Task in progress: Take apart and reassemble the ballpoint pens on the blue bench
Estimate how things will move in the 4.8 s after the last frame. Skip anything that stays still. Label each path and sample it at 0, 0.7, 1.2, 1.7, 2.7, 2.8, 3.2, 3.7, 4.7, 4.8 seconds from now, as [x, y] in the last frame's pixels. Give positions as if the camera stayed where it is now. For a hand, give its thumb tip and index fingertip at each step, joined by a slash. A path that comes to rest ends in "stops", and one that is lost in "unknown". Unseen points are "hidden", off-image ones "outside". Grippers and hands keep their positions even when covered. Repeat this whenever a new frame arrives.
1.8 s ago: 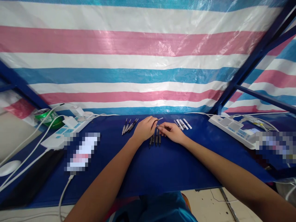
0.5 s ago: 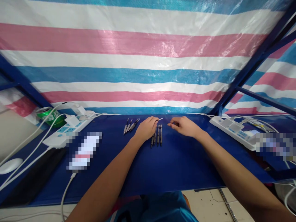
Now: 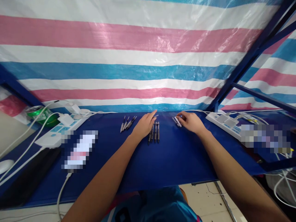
dark pen grip section with refill: [155, 118] [154, 116] [154, 115] [153, 117] [150, 113] [150, 113] [150, 113] [151, 115] [154, 119] [154, 119]
translucent grey pen barrel: [175, 121] [175, 121] [175, 121] [175, 121] [175, 121] [175, 121] [175, 121] [164, 127] [171, 116] [171, 117]
white pen barrel: [178, 121] [178, 121] [176, 117] [169, 117] [170, 117] [169, 117] [172, 119] [172, 121] [171, 125] [171, 125]
left hand: [156, 119]/[158, 112] [151, 116]/[154, 110] [154, 117]/[157, 116] [154, 116]/[157, 110] [152, 112]/[154, 110] stops
right hand: [178, 119]/[177, 118] [179, 119]/[180, 120] [176, 117]/[178, 119] [171, 117]/[170, 117] [168, 119]/[168, 117] [168, 119]/[168, 117] [170, 121]/[169, 117] [164, 129]/[165, 128] [171, 118]/[170, 116] [171, 119]/[169, 117]

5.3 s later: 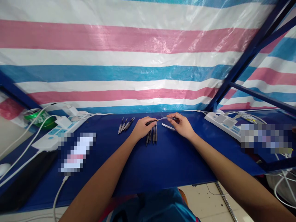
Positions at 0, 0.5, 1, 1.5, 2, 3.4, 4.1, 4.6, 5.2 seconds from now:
translucent grey pen barrel: [169, 118] [166, 124] [165, 124] [163, 124] [164, 120] [163, 121] [162, 122] [159, 120] [158, 121]
right hand: [169, 120]/[167, 118] [165, 126]/[162, 124] [165, 124]/[164, 125] [166, 122]/[167, 127] [168, 120]/[167, 123] [167, 120]/[167, 122] [166, 121]/[165, 122] [166, 122]/[166, 121] [166, 123]/[166, 124]

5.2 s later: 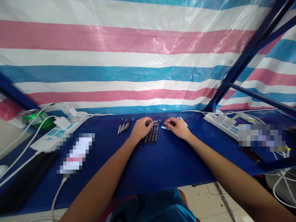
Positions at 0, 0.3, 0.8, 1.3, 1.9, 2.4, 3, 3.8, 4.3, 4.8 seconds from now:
left hand: [153, 123]/[154, 122] [154, 123]/[154, 123] [154, 123]/[154, 123] [153, 124]/[154, 123] [154, 125]/[155, 124] [154, 126]/[156, 125] [155, 126]/[156, 125] [155, 126]/[157, 125] [154, 121]/[157, 120] [156, 123]/[160, 121]
right hand: [165, 124]/[165, 124] [165, 124]/[165, 125] [164, 125]/[164, 126] [164, 125]/[164, 127] [164, 127]/[163, 128] [164, 129]/[163, 129] [164, 131]/[162, 130] [164, 131]/[162, 130] [164, 127]/[163, 118] [165, 124]/[163, 123]

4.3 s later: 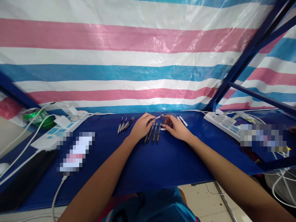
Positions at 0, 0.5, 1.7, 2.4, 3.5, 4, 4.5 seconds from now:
dark pen grip section with refill: [152, 120] [152, 122] [153, 126] stops
translucent grey pen barrel: [160, 117] [162, 121] [161, 124] stops
left hand: [154, 121]/[157, 119] [156, 122]/[160, 121] [157, 126]/[160, 125] [157, 127]/[160, 126] [158, 128]/[160, 126] [158, 128]/[161, 127] [158, 126]/[161, 123]
right hand: [164, 126]/[163, 117] [165, 124]/[163, 122] [164, 125]/[161, 125] [164, 127]/[161, 127] [163, 130]/[160, 128] [163, 130]/[160, 128] [164, 126]/[161, 125]

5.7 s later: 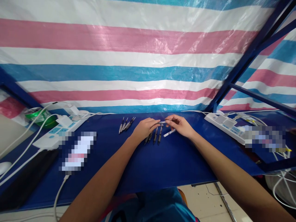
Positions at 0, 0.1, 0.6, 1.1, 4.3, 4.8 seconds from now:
translucent grey pen barrel: [164, 122] [165, 123] [167, 122] [171, 119] hidden hidden
right hand: [167, 122]/[166, 122] [168, 121]/[167, 123] [167, 124]/[167, 122] [169, 121]/[171, 119] [171, 118]/[167, 115] [167, 130]/[161, 129]

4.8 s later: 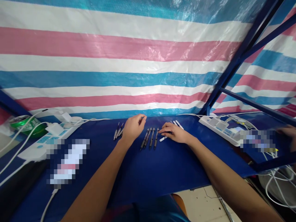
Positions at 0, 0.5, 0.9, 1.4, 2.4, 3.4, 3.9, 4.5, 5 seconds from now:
dark pen grip section with refill: hidden hidden hidden hidden hidden [131, 124] [132, 125] [135, 127] [139, 122]
white pen barrel: [164, 138] [165, 137] [165, 132] [166, 127] [169, 129] [169, 129] [165, 128] stops
left hand: [147, 118]/[147, 118] [156, 134]/[161, 131] [156, 136]/[160, 136] [154, 131]/[156, 130] [139, 124]/[141, 123] [131, 126]/[131, 125] [132, 126]/[130, 127] [134, 126]/[133, 128] [140, 123]/[141, 122]
right hand: [163, 135]/[157, 133] [164, 144]/[160, 137] [164, 134]/[163, 130] [165, 126]/[167, 125] [174, 122]/[172, 121] [174, 124]/[176, 124] [165, 131]/[169, 131] [166, 129]/[166, 129] [167, 123]/[168, 123]

